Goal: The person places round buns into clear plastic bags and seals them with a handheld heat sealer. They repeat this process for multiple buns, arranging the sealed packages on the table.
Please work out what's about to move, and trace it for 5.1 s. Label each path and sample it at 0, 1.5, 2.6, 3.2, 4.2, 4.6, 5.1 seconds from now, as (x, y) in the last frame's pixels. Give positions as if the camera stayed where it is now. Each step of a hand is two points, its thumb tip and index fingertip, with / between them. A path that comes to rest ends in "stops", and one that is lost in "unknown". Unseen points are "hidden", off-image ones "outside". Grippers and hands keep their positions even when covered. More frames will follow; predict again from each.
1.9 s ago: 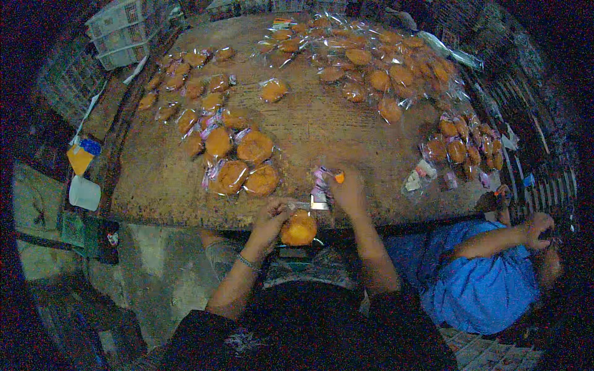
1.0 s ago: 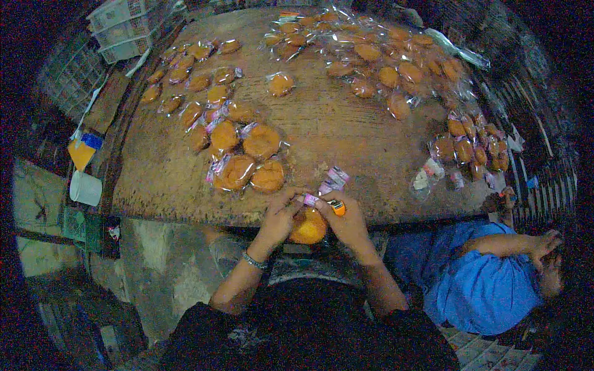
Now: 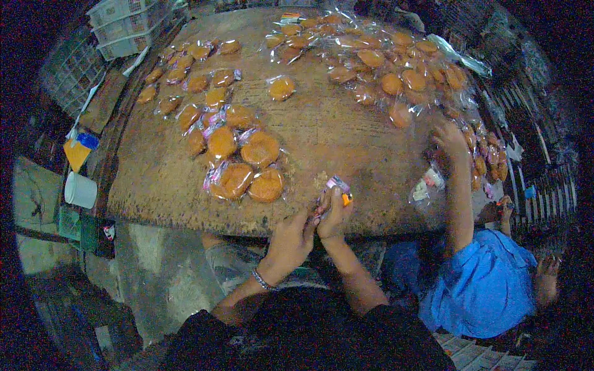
orange stapler: (344, 199) (355, 215) (378, 217) (336, 208) (335, 208) (337, 208) (343, 210)
bun in clear bag: hidden (219, 149) (234, 151) (234, 151) (199, 136) (172, 109) (172, 109)
bunch of bagged buns: (241, 162) (241, 162) (240, 154) (215, 154) (187, 139) (163, 118) (172, 121)
left hand: (312, 221)/(308, 212) (257, 183)/(235, 161) (295, 189)/(279, 166) (262, 187)/(246, 162) (224, 156)/(214, 141) (225, 140)/(221, 121) (239, 126)/(233, 115)
right hand: (337, 188)/(328, 194) (348, 200)/(348, 205) (370, 204)/(370, 208) (329, 205)/(331, 205) (327, 206)/(329, 207) (328, 206)/(333, 201) (333, 208)/(338, 202)

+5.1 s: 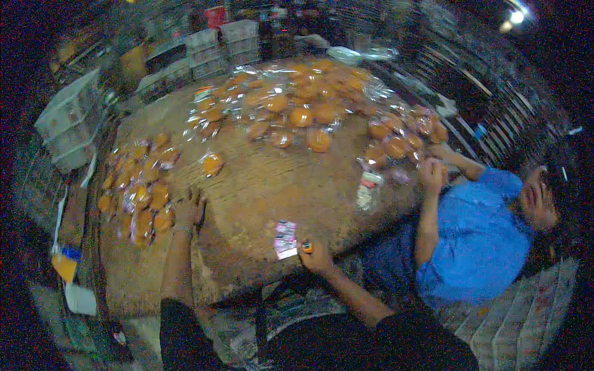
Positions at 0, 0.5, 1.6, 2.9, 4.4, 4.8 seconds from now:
orange stapler: (307, 247) (311, 247) (298, 251) (301, 252) (336, 225) (327, 230)
bun in clear bag: (140, 196) (140, 196) (140, 196) (118, 223) stops
bunch of bagged buns: (146, 206) (146, 206) (137, 217) (127, 224) (130, 227) (130, 229)
left hand: (200, 201)/(193, 192) (199, 200)/(195, 191) (171, 218)/(163, 211) (146, 224)/(142, 228) (164, 228)/(155, 228) (179, 221)/(167, 215)
right hand: (297, 248)/(300, 242) (300, 247)/(304, 246) (293, 257)/(293, 237) (295, 255)/(299, 243) (327, 221)/(332, 222) (315, 231)/(319, 234)

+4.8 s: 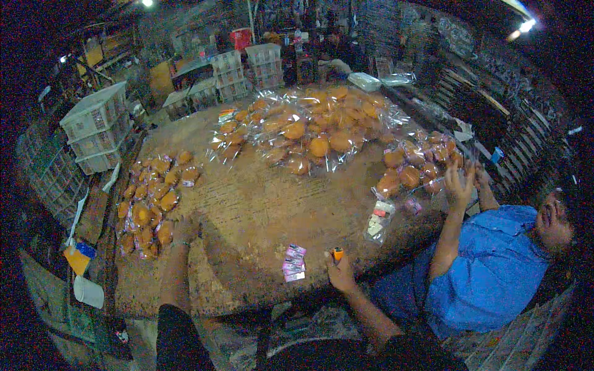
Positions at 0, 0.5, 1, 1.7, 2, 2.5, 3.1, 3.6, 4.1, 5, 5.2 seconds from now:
orange stapler: (338, 255) (338, 256) (311, 256) (307, 255) (320, 260) (325, 262) (320, 273) (310, 270) (293, 298) (290, 290) (292, 286)
bun in clear bag: hidden hidden hidden hidden hidden (230, 149) (223, 153) (233, 202) (274, 323) (266, 314) (273, 311)
left hand: (197, 225)/(187, 218) (199, 215)/(187, 202) (200, 224)/(190, 214) (193, 238)/(185, 233) (198, 221)/(193, 217) (214, 182)/(210, 176) (223, 170)/(216, 164) (198, 171)/(200, 169) (240, 278)/(241, 279) (262, 305)/(265, 305) (261, 301)/(262, 298)
right hand: (326, 255)/(329, 258) (323, 255)/(328, 250) (301, 259)/(307, 249) (299, 257)/(305, 248) (307, 258)/(313, 255) (310, 264)/(313, 264) (310, 275)/(313, 270) (294, 275)/(301, 259) (277, 319)/(277, 291) (275, 293)/(280, 291) (281, 287)/(286, 286)

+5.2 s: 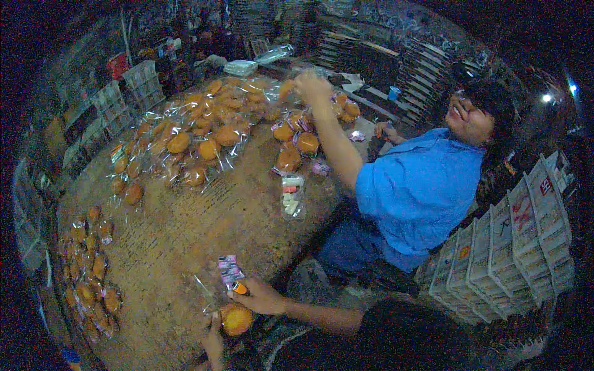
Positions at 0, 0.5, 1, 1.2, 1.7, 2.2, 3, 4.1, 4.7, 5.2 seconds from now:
orange stapler: (239, 288) (245, 294) (249, 304) (246, 297) (245, 295) (245, 303) (253, 296) (243, 284) (245, 276) (245, 223)
bun in clear bag: (235, 319) (243, 324) (246, 330) (245, 327) (242, 317) (239, 320) (249, 321) (245, 313) (248, 310) (137, 302)
pink paper label: hidden hidden hidden hidden hidden hidden (232, 279) (224, 301) (232, 294) (135, 321)
left hand: (219, 314)/(220, 311) (208, 308)/(220, 303) (222, 315)/(227, 318) (225, 316)/(223, 312) (234, 313)/(225, 305) (228, 314)/(223, 309) (237, 311)/(232, 305) (220, 306)/(223, 301) (237, 305)/(230, 301) (146, 335)/(144, 328)
right hand: (230, 294)/(235, 290) (232, 304)/(236, 303) (233, 313)/(229, 306) (231, 305)/(231, 301) (231, 300)/(224, 293) (231, 307)/(223, 298) (240, 304)/(238, 299) (230, 300)/(234, 295) (233, 272)/(236, 289) (231, 218)/(230, 220)

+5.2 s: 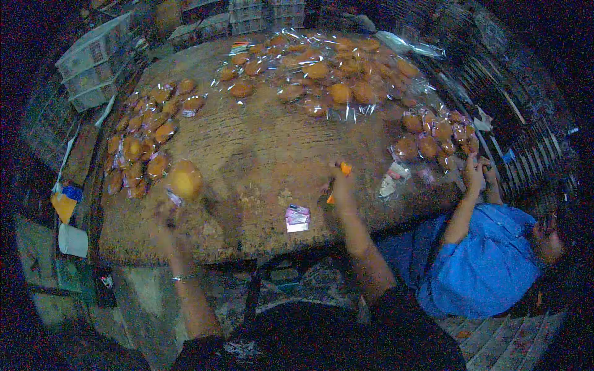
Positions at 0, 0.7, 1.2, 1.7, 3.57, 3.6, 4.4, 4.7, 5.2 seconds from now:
orange stapler: (341, 176) (371, 181) (311, 227) (302, 231) (306, 247) (303, 245) (296, 240) (321, 200) (298, 198)
bun in clear bag: (185, 181) (141, 141) stops
bun in clear bag: (340, 93) (292, 237) (265, 255) (280, 271) (264, 265) (262, 263) (267, 267) (249, 252) (266, 257)
left hand: (175, 216)/(177, 208) (254, 227)/(263, 226) (271, 251)/(269, 237) (261, 232)/(276, 237) (278, 245)/(280, 235) (278, 242)/(279, 233) (271, 254)/(266, 247) (252, 247)/(251, 243) (269, 251)/(272, 245)
right hand: (332, 164)/(329, 166) (332, 190)/(333, 182) (290, 229)/(290, 226) (286, 233)/(287, 231) (288, 239)/(288, 232) (287, 239)/(287, 231) (280, 242)/(280, 237) (306, 191)/(305, 188) (289, 202)/(298, 199)

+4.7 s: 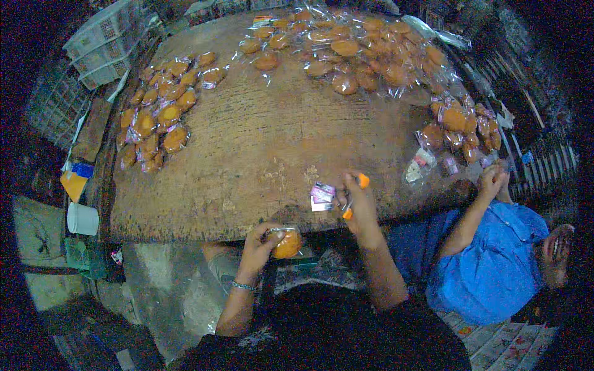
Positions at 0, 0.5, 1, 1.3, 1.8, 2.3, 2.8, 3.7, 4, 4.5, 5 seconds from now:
orange stapler: (356, 193) (331, 188) (331, 230) (323, 229) (346, 215) (347, 217) (376, 147) (343, 216) (340, 200) (360, 197) (355, 199)
bun in clear bag: (286, 243) (304, 250) (299, 254) (298, 256) (304, 246) (318, 247) (194, 118) stops
bun in clear bag: (368, 80) (368, 80) (368, 80) (368, 80) (368, 80) (368, 80) (368, 80) (326, 261) (302, 221) (314, 219) (318, 224)
pink paper label: (323, 192) (319, 191) (308, 232) (295, 235) (306, 232) (324, 233) hidden hidden hidden hidden hidden
left hand: (282, 234)/(281, 230) (298, 240)/(301, 234) (301, 241)/(302, 233) (294, 237)/(296, 233) (300, 232)/(297, 226) (320, 240)/(315, 232) (193, 209)/(198, 201) (323, 264)/(320, 237) (300, 227)/(294, 203) (317, 213)/(313, 204) (309, 213)/(308, 207)
right hand: (343, 182)/(342, 179) (322, 191)/(332, 189) (313, 231)/(315, 226) (303, 234)/(309, 232) (340, 195)/(331, 210) (338, 205)/(330, 219) (368, 133)/(369, 124) (322, 229)/(313, 217) (315, 197)/(311, 157) (329, 198)/(333, 197) (337, 192)/(338, 200)

